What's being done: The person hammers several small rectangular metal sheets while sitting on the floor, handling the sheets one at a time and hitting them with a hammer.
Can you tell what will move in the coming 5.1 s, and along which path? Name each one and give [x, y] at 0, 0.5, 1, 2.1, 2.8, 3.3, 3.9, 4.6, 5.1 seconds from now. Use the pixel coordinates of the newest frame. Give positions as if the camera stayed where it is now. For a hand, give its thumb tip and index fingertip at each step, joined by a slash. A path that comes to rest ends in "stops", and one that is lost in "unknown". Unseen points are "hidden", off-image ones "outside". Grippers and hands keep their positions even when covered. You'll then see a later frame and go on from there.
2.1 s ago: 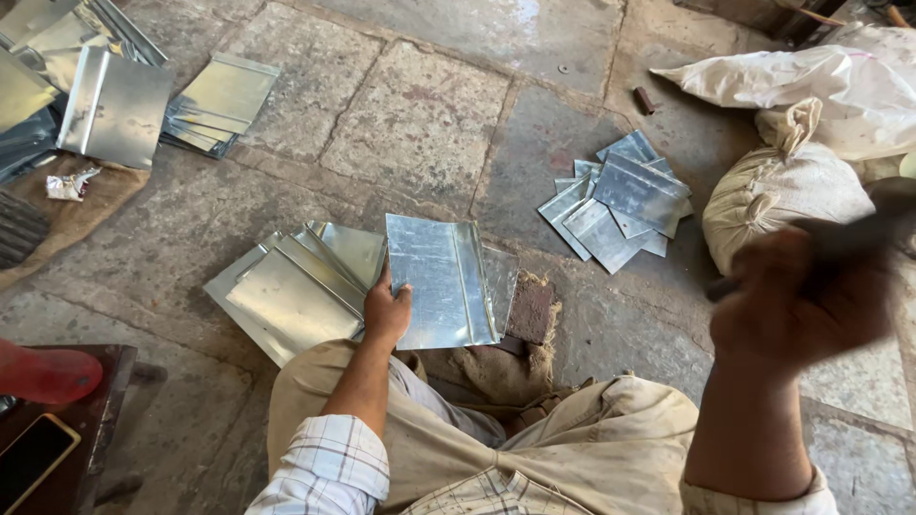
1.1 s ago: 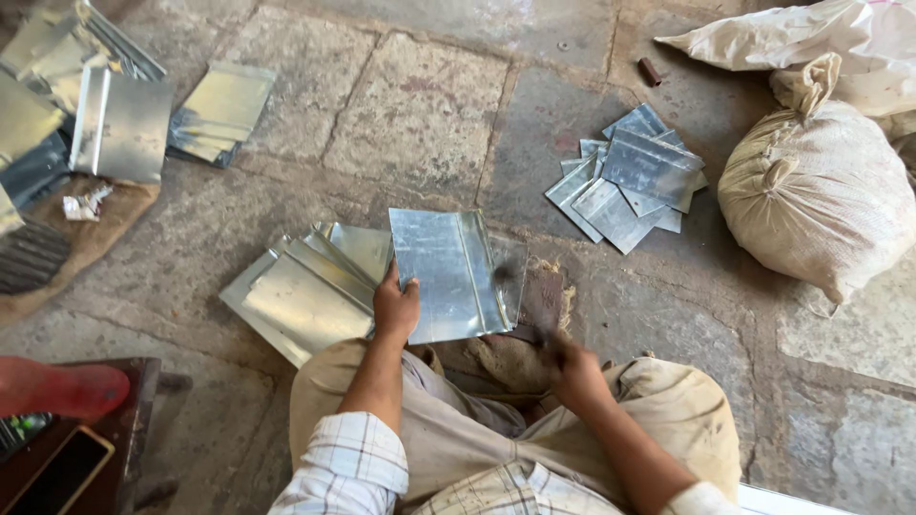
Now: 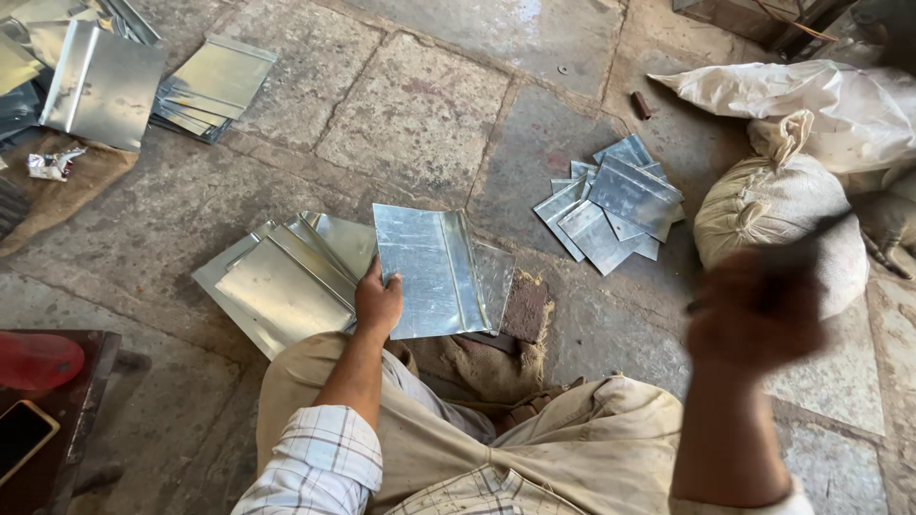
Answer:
claw hammer: [816, 240] [562, 268] [578, 325] [701, 199] [692, 213] [525, 306] [511, 344] [514, 341] [524, 333]
left hand: [397, 275]/[389, 249] [398, 274]/[382, 248] [398, 274]/[384, 250] [391, 274]/[377, 250] [390, 272]/[378, 249] [394, 267]/[380, 245] [392, 267]/[377, 246] [385, 263]/[368, 245] [390, 265]/[368, 259]
right hand: [775, 274]/[752, 266] [568, 318]/[571, 319] [566, 342]/[565, 337] [677, 285]/[673, 271] [657, 292]/[670, 281] [541, 356]/[545, 335] [531, 377]/[534, 357] [538, 368]/[544, 351] [541, 383]/[547, 359]

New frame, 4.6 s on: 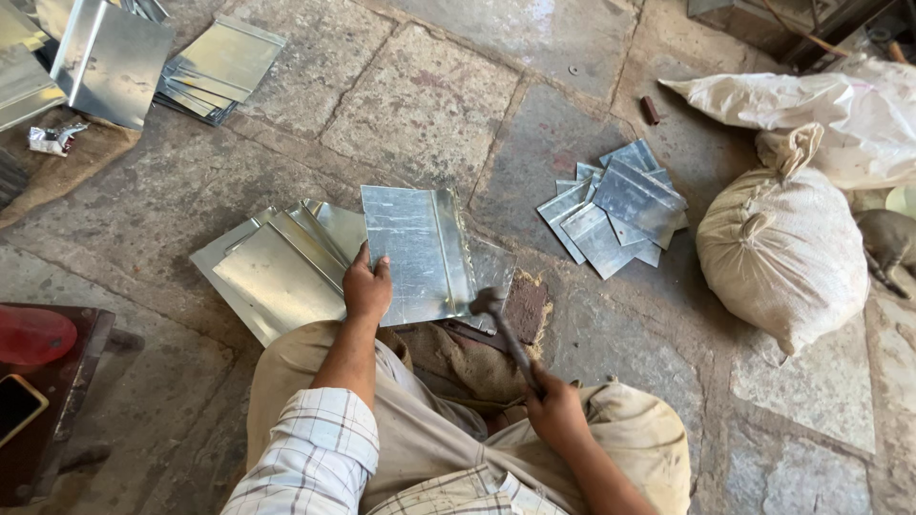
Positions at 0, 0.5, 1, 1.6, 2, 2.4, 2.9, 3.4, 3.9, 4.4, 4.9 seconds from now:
claw hammer: [511, 340] [521, 333] [657, 370] [499, 348] [605, 327] [526, 324] [582, 296] [526, 284] [531, 262] [535, 216] [520, 244]
rectangular metal sheet with folded edge: [418, 255] [420, 254] [421, 257] [422, 256] [422, 257] [423, 258] [425, 283] [427, 284] stops
left hand: [386, 256]/[369, 236] [390, 258]/[368, 251] [393, 261]/[368, 260] [394, 257]/[370, 257] [391, 258]/[369, 257] [392, 260]/[371, 258] [394, 277]/[387, 268] [394, 275]/[384, 264] [396, 275]/[386, 265] [398, 276]/[393, 264] [401, 276]/[397, 266]
right hand: [533, 369]/[540, 352] [536, 384]/[543, 360] [580, 367]/[593, 357] [523, 387]/[522, 358] [576, 357]/[585, 349] [538, 376]/[548, 353] [580, 350]/[598, 329] [536, 337]/[544, 319] [536, 315]/[548, 288] [539, 269]/[554, 245] [522, 285]/[534, 261]

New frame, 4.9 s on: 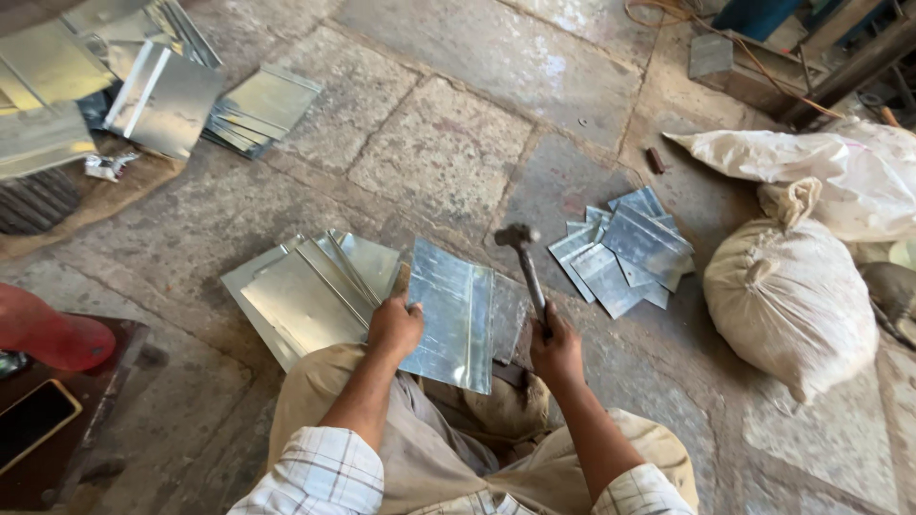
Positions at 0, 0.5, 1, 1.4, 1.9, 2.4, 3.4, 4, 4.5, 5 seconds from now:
claw hammer: [532, 279] [546, 370] [535, 367] [542, 366] [561, 371] [844, 396] [530, 354] [563, 372] [806, 387] [628, 261]
rectangular metal sheet with folded edge: [448, 318] [443, 319] [479, 286] [438, 307] [438, 286] [446, 282] [446, 280] [448, 280] [451, 285] [455, 291]
left hand: [418, 304]/[414, 295] [415, 306]/[405, 314] [426, 284]/[431, 275] [393, 281]/[364, 271] [426, 288]/[392, 293] [437, 292]/[397, 296] [437, 290]/[399, 291] [436, 289]/[399, 284] [438, 292]/[401, 292] [439, 299]/[403, 297]
right hand: [534, 319]/[546, 296] [540, 391]/[538, 397] [528, 372]/[521, 382] [546, 370]/[536, 369] [554, 387]/[556, 386] [804, 416]/[795, 400] [540, 381]/[545, 375] [545, 380]/[545, 372] [774, 391]/[734, 386] [620, 332]/[620, 329]

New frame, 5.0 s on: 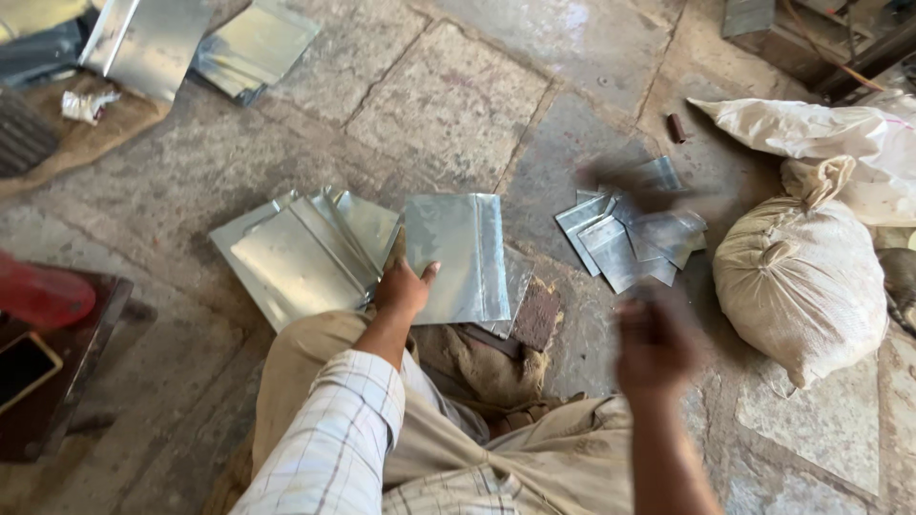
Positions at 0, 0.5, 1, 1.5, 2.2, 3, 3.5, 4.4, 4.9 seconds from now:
claw hammer: [644, 240] [542, 308] [686, 381] [842, 335] [752, 253] [853, 348] [597, 264] [778, 280] [593, 243]
rectangular metal sheet with folded edge: [455, 259] [456, 261] [460, 272] [460, 279] [464, 285] [465, 287] [464, 291] [461, 296] [456, 300]
left hand: [439, 267]/[401, 262] [440, 268]/[399, 260] [448, 277]/[397, 265] [448, 284]/[399, 261] [452, 290]/[405, 256] [450, 293]/[410, 255] [448, 298]/[410, 258] [443, 301]/[407, 259] [437, 307]/[403, 264]
right hand: [629, 315]/[628, 311] [540, 346]/[545, 361] [609, 357]/[612, 343] [718, 355]/[719, 350] [727, 326]/[723, 309] [712, 331]/[714, 328] [597, 318]/[617, 315] [666, 303]/[664, 314] [582, 295]/[603, 275]

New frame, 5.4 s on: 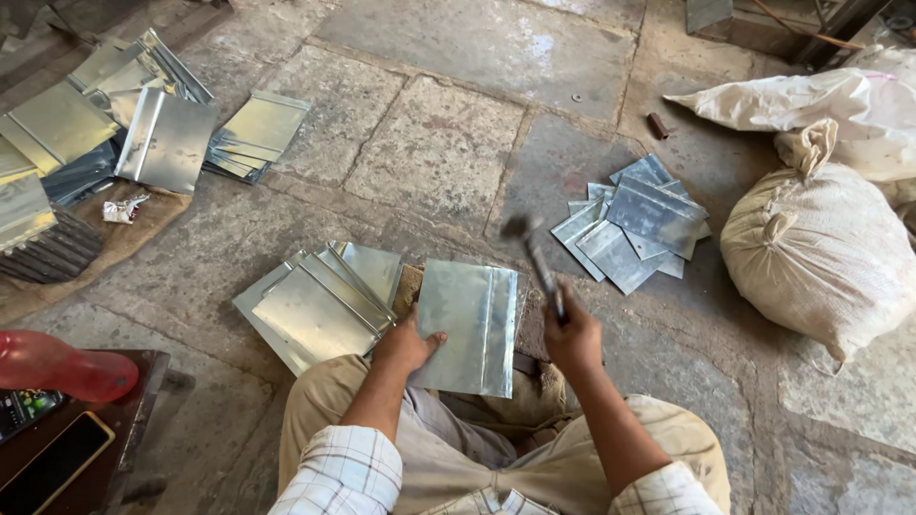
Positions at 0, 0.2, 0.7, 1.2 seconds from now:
claw hammer: [540, 267] [560, 255] [583, 227] [543, 267]
left hand: [446, 335]/[410, 300] [444, 336]/[409, 301] [432, 320]/[396, 312] [432, 319]/[398, 311]
right hand: [549, 314]/[560, 292] [551, 295]/[562, 277] [582, 272]/[601, 247] [550, 305]/[558, 282]

